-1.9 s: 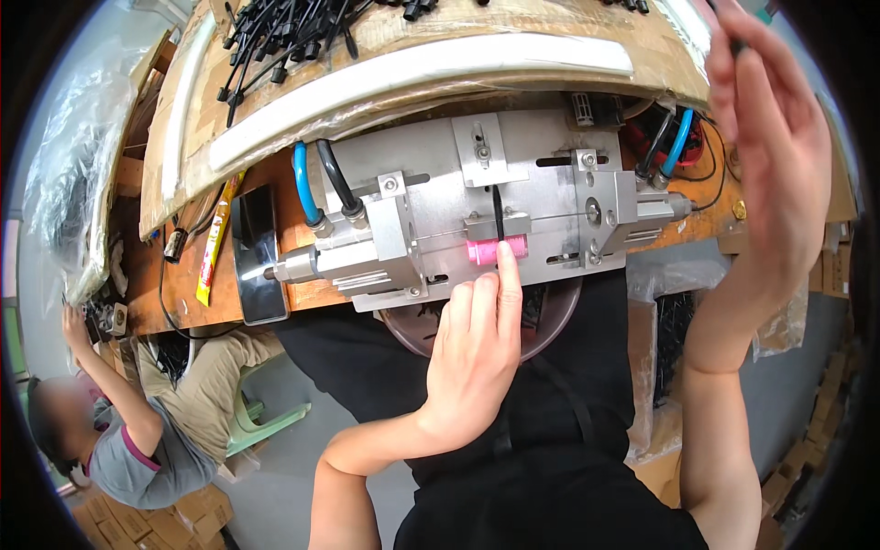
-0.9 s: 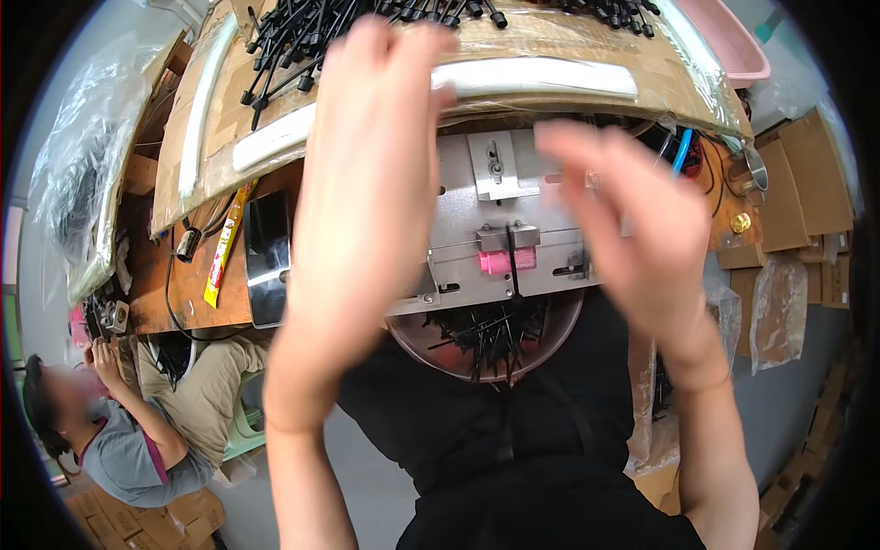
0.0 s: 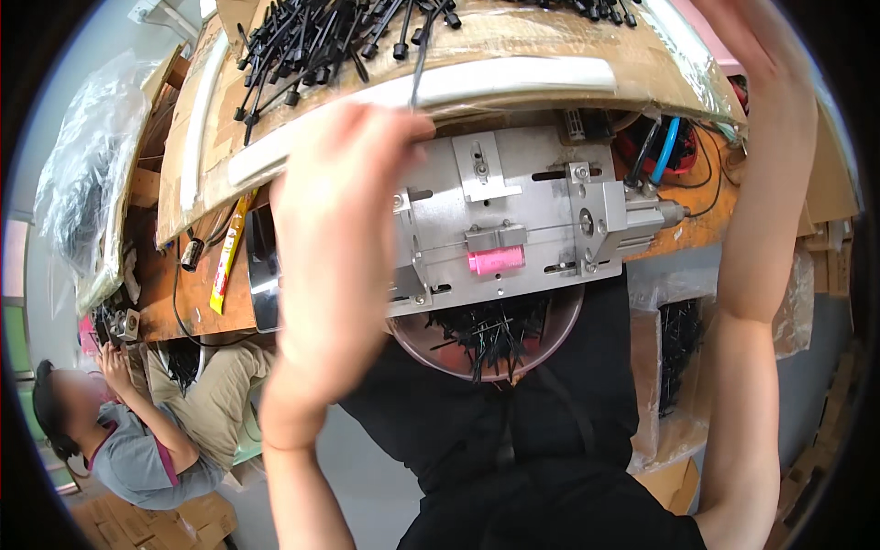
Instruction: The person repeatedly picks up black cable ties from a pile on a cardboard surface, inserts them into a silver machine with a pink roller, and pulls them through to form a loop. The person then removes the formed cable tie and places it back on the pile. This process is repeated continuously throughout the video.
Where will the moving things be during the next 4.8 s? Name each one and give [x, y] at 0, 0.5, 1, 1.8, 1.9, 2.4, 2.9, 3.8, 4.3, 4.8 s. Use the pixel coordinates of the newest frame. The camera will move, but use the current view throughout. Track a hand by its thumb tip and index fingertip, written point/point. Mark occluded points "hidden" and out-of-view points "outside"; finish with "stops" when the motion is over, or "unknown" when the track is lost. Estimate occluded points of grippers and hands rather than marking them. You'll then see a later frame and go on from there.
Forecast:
black plastic wand: [419, 69] [501, 227] hidden hidden hidden hidden hidden hidden hidden hidden
black plastic wand: hidden [703, 85] [497, 251] [492, 234] [492, 234] [492, 234] [492, 234] hidden hidden hidden
black plastic wand: hidden hidden hidden [464, 240] [453, 244] [460, 237] [438, 248] [474, 360] [524, 280] [497, 233]
black plastic wand: hidden hidden hidden hidden [615, 149] [589, 240] [586, 243] [567, 232] [620, 232] [668, 218]
left hand: [398, 153]/[415, 125] [497, 319]/[507, 249] [406, 52]/[401, 37] [491, 327]/[504, 252] [483, 329]/[492, 253] [494, 328]/[506, 272] [478, 297]/[485, 266] [532, 395]/[548, 378] [496, 350]/[508, 301] [498, 316]/[505, 248]

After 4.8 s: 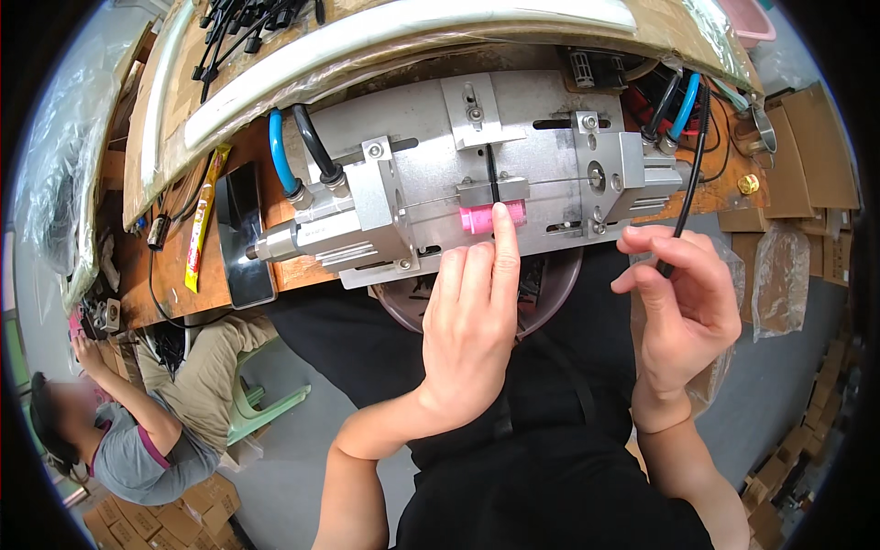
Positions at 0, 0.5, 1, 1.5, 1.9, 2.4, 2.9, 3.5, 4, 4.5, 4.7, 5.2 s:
black plastic wand: [693, 175] [500, 213] [497, 219] hidden hidden hidden hidden hidden hidden hidden hidden hidden
black plastic wand: hidden hidden hidden outside [462, 169] [486, 187] [484, 201] hidden hidden hidden hidden hidden
black plastic wand: hidden hidden hidden outside outside [707, 68] [495, 212] [585, 225] [644, 249] [640, 273] [620, 300] [624, 329]
black plastic wand: hidden hidden hidden hidden hidden hidden outside [452, 132] [492, 185] [491, 200] stops
left hand: [495, 279]/[503, 202] [471, 321]/[458, 250] [404, 199]/[427, 104] [365, 15]/outside [464, 287]/[460, 192] [488, 284]/[496, 206] outside [470, 278]/[463, 177] [486, 285]/[498, 204] [595, 339]/[586, 219] [628, 357]/[632, 273] [622, 368]/[622, 327]
right hand: [617, 271]/[647, 233] [506, 282]/[509, 220] [556, 174]/[539, 91] outside unknown

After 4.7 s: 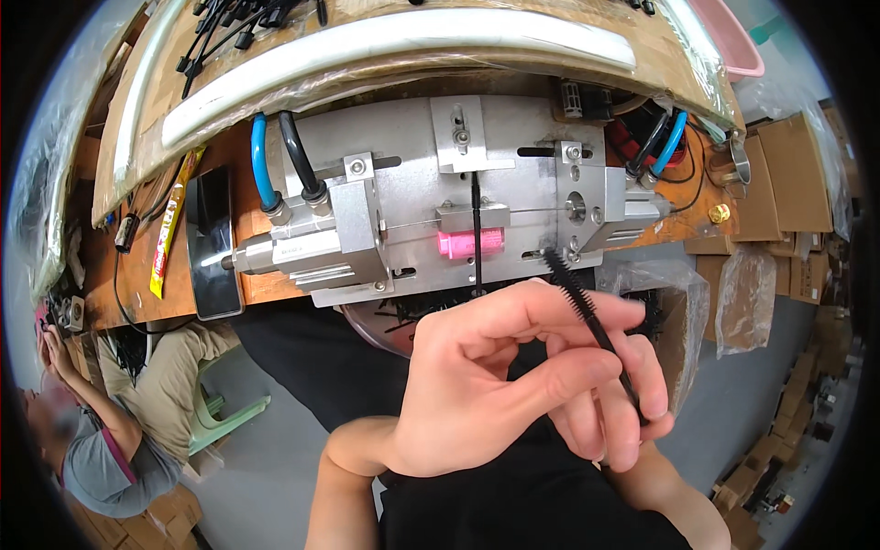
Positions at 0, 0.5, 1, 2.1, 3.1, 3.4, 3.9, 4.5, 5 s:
black plastic wand: [597, 330] [599, 357] [588, 355] [577, 349] hidden hidden hidden hidden hidden
left hand: [607, 385]/[610, 305] [600, 394]/[598, 355] [597, 379]/[592, 354] [572, 389]/[571, 329] [358, 254]/[343, 238] [343, 292]/[332, 271] [359, 13]/outside outside outside
right hand: [672, 424]/[643, 416] [607, 489]/[592, 463] [558, 495]/[562, 463] [536, 476]/[551, 449] [440, 268]/[436, 236] [452, 274]/[449, 256] outside outside unknown

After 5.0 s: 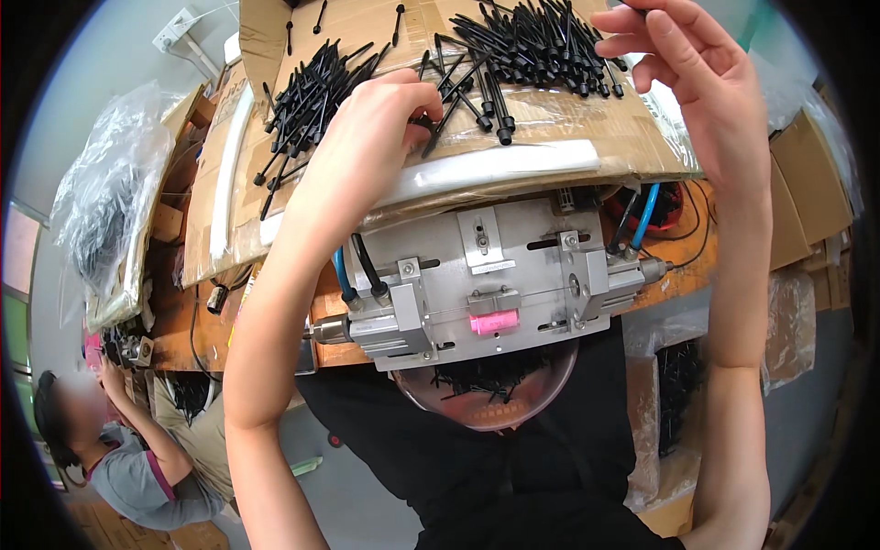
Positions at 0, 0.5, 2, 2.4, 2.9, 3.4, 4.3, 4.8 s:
black plastic wand: [637, 8] [673, 24] [497, 311] [497, 325] hidden hidden hidden hidden
black plastic wand: [422, 118] [418, 60] hidden hidden hidden hidden hidden hidden
black plastic wand: hidden hidden [433, 119] [472, 278] [494, 296] [495, 317] hidden hidden
black plastic wand: hidden hidden hidden hidden hidden hidden [680, 162] [501, 320]
left hand: [417, 127]/[429, 112] [404, 117]/[418, 102] [413, 143]/[420, 117] [475, 361]/[477, 300] [492, 365]/[503, 303] [419, 124]/[425, 97] [491, 375]/[504, 315] [493, 140]/[449, 131]
right hand: [652, 8]/outside [714, 55]/[678, 27] [500, 369]/[498, 322] [540, 146]/[513, 117] [552, 82]/[533, 61] [596, 66]/[587, 35] [714, 240]/[691, 193] [505, 371]/[505, 322]

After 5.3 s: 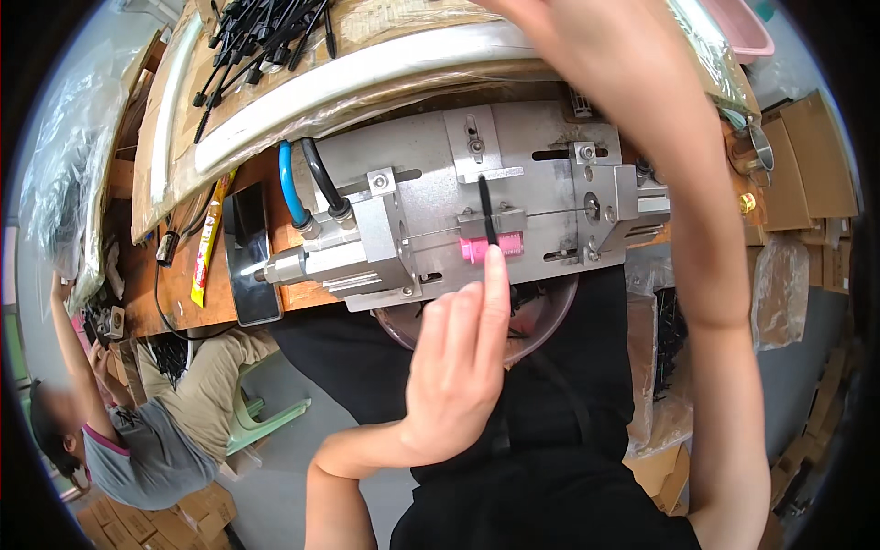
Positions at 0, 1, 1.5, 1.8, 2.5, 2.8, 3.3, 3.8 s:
black plastic wand: hidden [438, 24] [495, 216] hidden hidden hidden hidden hidden
black plastic wand: hidden hidden hidden hidden outside [715, 81] [498, 235] hidden
left hand: [480, 317]/[490, 247] [451, 61]/[457, 18] [484, 320]/[500, 243] [461, 242]/[482, 153] [467, 308]/[488, 233] [492, 307]/[503, 237] [472, 340]/[471, 266] [217, 155]/[216, 109]
right hand: [501, 6]/outside [501, 306]/[502, 249] [566, 297]/[598, 222] [553, 173]/[563, 95] outside [710, 202]/[710, 123] [506, 305]/[502, 245] [380, 41]/[339, 20]

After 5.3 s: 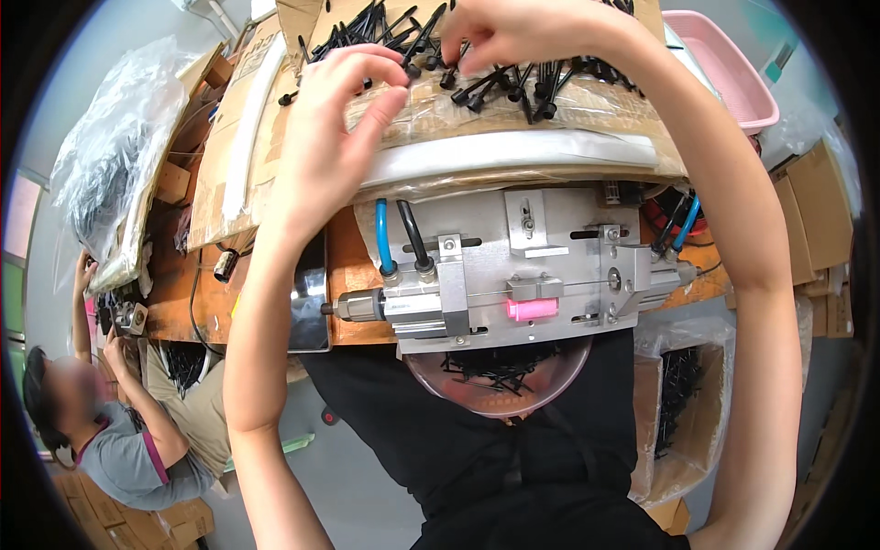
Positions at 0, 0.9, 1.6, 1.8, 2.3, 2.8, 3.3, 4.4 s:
black plastic wand: [424, 39] [527, 277] [535, 319] hidden hidden hidden hidden hidden
black plastic wand: hidden [423, 116] [425, 98] [412, 118] [420, 192] [533, 278] hidden hidden
black plastic wand: hidden hidden hidden hidden [480, 87] [518, 202] [542, 306] hidden
black plastic wand: hidden hidden hidden hidden hidden [464, 102] [463, 97] [534, 281]
left hand: [400, 95]/[393, 80] [514, 360]/[529, 305] [419, 116]/[421, 84] [384, 120]/[401, 100] [454, 286]/[469, 247] [517, 362]/[537, 298] [461, 111]/[474, 82] [508, 361]/[533, 296]
right hand: [473, 71]/[457, 60] [754, 94]/[711, 69] [539, 361]/[547, 312] [531, 355]/[535, 306] [526, 75]/[518, 58] outside [537, 361]/[545, 319] [661, 230]/[659, 197]

